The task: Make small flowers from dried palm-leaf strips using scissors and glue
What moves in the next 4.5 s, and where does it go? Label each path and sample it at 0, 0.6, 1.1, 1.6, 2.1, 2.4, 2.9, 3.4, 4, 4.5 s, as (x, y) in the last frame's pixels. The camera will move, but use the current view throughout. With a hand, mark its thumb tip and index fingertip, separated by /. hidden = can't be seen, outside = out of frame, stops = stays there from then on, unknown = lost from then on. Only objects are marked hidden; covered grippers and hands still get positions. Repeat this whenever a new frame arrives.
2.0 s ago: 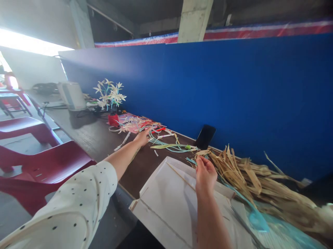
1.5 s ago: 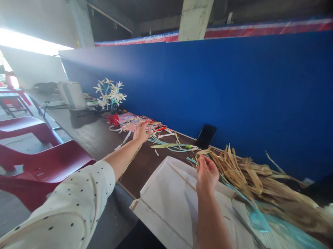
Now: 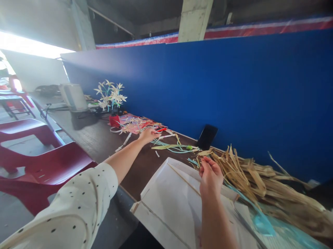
small palm-leaf flower piece: (201, 158) (200, 159) (200, 158) (200, 159) (200, 159) (200, 159) (199, 158) (189, 157) hidden hidden
thin light-blue stem tube: (157, 139) (147, 140) stops
left hand: (159, 135)/(156, 134) (150, 141)/(157, 139) (151, 134)/(152, 131) (153, 130)/(153, 128) (156, 126)/(152, 129) (156, 129)/(152, 126) unknown
right hand: (203, 158)/(205, 158) (200, 159)/(203, 158) (200, 158)/(202, 158) (200, 158)/(202, 157) (200, 159)/(202, 158) (200, 159)/(202, 158) (199, 159)/(202, 158) (189, 158)/(190, 155) (172, 161)/(166, 160) (169, 164)/(163, 164)

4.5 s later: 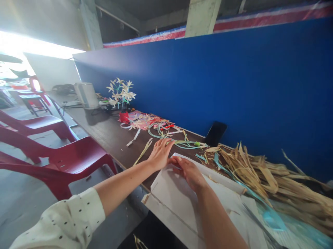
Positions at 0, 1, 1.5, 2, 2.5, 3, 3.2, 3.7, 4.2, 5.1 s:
small palm-leaf flower piece: hidden hidden (204, 154) (207, 155) (207, 156) (209, 158) (207, 157) (210, 159) (211, 161) (206, 158)
left hand: (175, 159)/(176, 141) (154, 149)/(151, 139) (194, 153)/(191, 145) (205, 155)/(203, 150) (206, 159)/(204, 150) (208, 159)/(205, 150) (206, 159)/(205, 150) (209, 161)/(204, 150) (209, 159)/(202, 152) (206, 154)/(207, 154)
right hand: (179, 158)/(172, 157) (182, 160)/(181, 153) (209, 153)/(206, 151) (211, 153)/(205, 154) (210, 155)/(207, 159) (214, 155)/(207, 161) (211, 155)/(207, 160) (213, 156)/(210, 162) (219, 154)/(215, 162) (211, 156)/(212, 156)

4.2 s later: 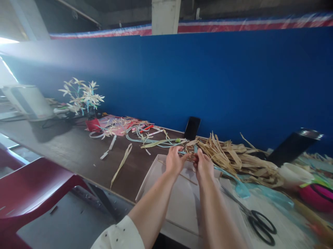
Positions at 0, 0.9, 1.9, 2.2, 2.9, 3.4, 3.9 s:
small palm-leaf flower piece: (192, 155) (187, 153) (185, 152) (185, 152) (184, 151) (187, 153) (192, 153)
left hand: (189, 153)/(183, 148) (187, 150)/(188, 149) (186, 149)/(183, 154) (186, 149)/(183, 154) (187, 148)/(184, 154) (190, 150)/(188, 156) (194, 152)/(193, 158)
right hand: (197, 147)/(195, 155) (191, 150)/(192, 150) (186, 152)/(188, 153) (186, 152)/(188, 154) (186, 153)/(188, 153) (189, 155)/(192, 151) (193, 153)/(195, 151)

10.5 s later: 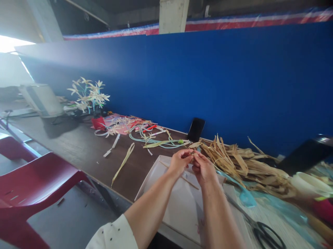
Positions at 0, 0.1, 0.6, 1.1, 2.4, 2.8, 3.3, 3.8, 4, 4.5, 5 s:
small palm-leaf flower piece: (193, 154) (195, 154) (193, 156) (192, 155) (195, 154) (194, 153) (196, 153) (197, 155) (196, 154) (187, 151) (187, 153)
left hand: (193, 156)/(193, 151) (195, 157)/(194, 151) (191, 154)/(193, 151) (193, 152)/(192, 149) (195, 154)/(194, 151) (195, 156)/(194, 152) (197, 157)/(193, 150) (200, 162)/(195, 147) (199, 161)/(194, 147) (184, 152)/(187, 149) (186, 152)/(187, 153)
right hand: (194, 154)/(196, 151) (197, 153)/(198, 153) (196, 154)/(198, 151) (196, 153)/(196, 150) (197, 153)/(196, 152) (196, 154)/(196, 152) (199, 155)/(201, 153) (201, 153)/(200, 154) (200, 153)/(199, 154) (213, 154)/(216, 154) (221, 153)/(222, 156)

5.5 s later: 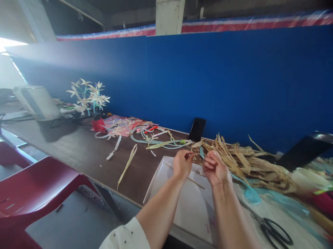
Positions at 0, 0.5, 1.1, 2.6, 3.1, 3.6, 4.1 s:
small palm-leaf flower piece: (191, 155) (193, 155) (194, 155) (194, 154) (194, 153) (199, 155) (198, 154)
right hand: (213, 153)/(216, 154) (205, 152)/(204, 152) (197, 153)/(196, 152) (196, 156)/(195, 153) (195, 154)/(194, 153) (200, 154)/(200, 153) (200, 155)/(201, 151)

